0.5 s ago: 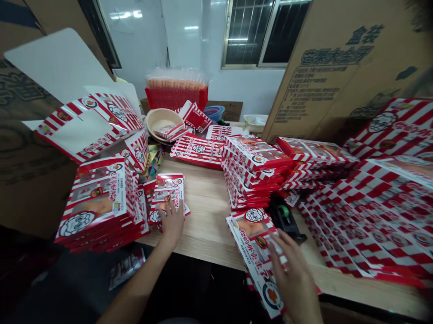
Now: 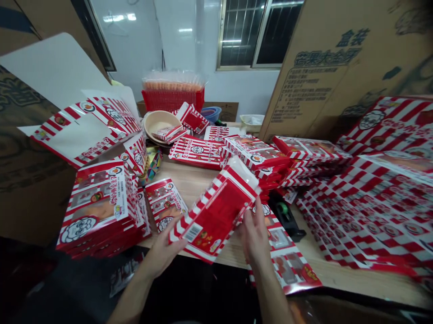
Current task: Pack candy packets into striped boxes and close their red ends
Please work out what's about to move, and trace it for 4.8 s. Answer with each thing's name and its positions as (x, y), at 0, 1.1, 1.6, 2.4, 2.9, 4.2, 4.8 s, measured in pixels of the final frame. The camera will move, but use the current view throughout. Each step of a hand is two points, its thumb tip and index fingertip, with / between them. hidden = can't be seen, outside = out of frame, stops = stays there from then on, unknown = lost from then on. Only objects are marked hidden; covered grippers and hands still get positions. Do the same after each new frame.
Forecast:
red and white striped candy box: (215, 212) (207, 227) (207, 226) (205, 223) (203, 223) (207, 221) (213, 229)
left hand: (184, 234)/(184, 212) (194, 216)/(205, 205) (197, 221)/(207, 214) (197, 228)/(206, 216) (193, 228)/(202, 216) (193, 227)/(204, 216) (200, 214)/(210, 209)
right hand: (246, 210)/(257, 193) (230, 215)/(223, 214) (220, 220)/(218, 214) (215, 226)/(210, 220) (216, 223)/(208, 219) (226, 216)/(222, 215) (237, 216)/(230, 207)

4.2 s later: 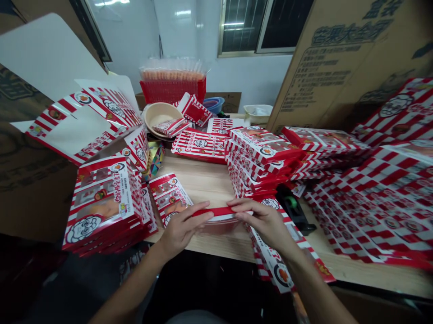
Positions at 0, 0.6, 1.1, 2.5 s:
red and white striped candy box: (216, 219) (222, 226) (227, 219) (238, 228)
left hand: (202, 225)/(213, 214) (208, 211)/(219, 206) (207, 216)/(212, 212) (224, 227)/(225, 223)
right hand: (237, 214)/(232, 212) (247, 212)/(240, 203) (250, 216)/(250, 207) (314, 226)/(310, 230)

